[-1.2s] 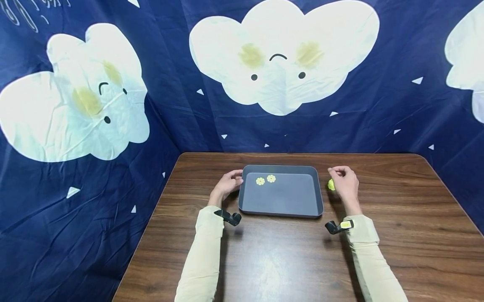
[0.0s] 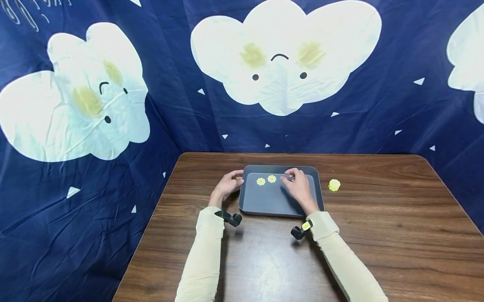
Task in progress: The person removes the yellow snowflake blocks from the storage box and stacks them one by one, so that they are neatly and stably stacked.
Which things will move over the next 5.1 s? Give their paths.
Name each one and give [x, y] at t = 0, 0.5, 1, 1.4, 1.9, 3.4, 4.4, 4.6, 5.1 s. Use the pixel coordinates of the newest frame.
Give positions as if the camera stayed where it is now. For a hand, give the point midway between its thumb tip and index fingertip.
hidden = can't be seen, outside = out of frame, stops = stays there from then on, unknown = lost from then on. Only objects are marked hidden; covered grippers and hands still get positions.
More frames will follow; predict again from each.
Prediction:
yellow snowflake block: [271, 179] [271, 179] [272, 179] [272, 179] [275, 181] [300, 173] [335, 177] stops
right hand: [278, 176] [269, 177] [267, 177] [266, 179] [270, 183] [300, 173] [335, 179] [337, 180] [337, 182]

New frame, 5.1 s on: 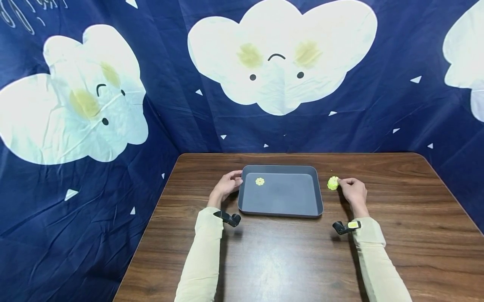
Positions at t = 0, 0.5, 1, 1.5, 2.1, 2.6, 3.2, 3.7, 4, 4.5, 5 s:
right hand: [336, 181] [336, 182] [337, 180] [335, 172] [311, 171] [287, 174] [268, 179] [258, 180] [256, 181] stops

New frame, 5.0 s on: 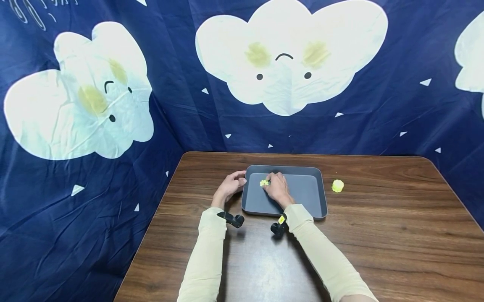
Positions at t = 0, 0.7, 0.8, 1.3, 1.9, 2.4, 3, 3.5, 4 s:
yellow snowflake block: [264, 183] [265, 185] [265, 185] [273, 183] [285, 178] [299, 174] [322, 174] [337, 176] [340, 181]
right hand: [259, 184] [261, 186] [262, 185] [270, 183] [283, 178] [298, 174] [321, 174] [337, 177] [340, 182]

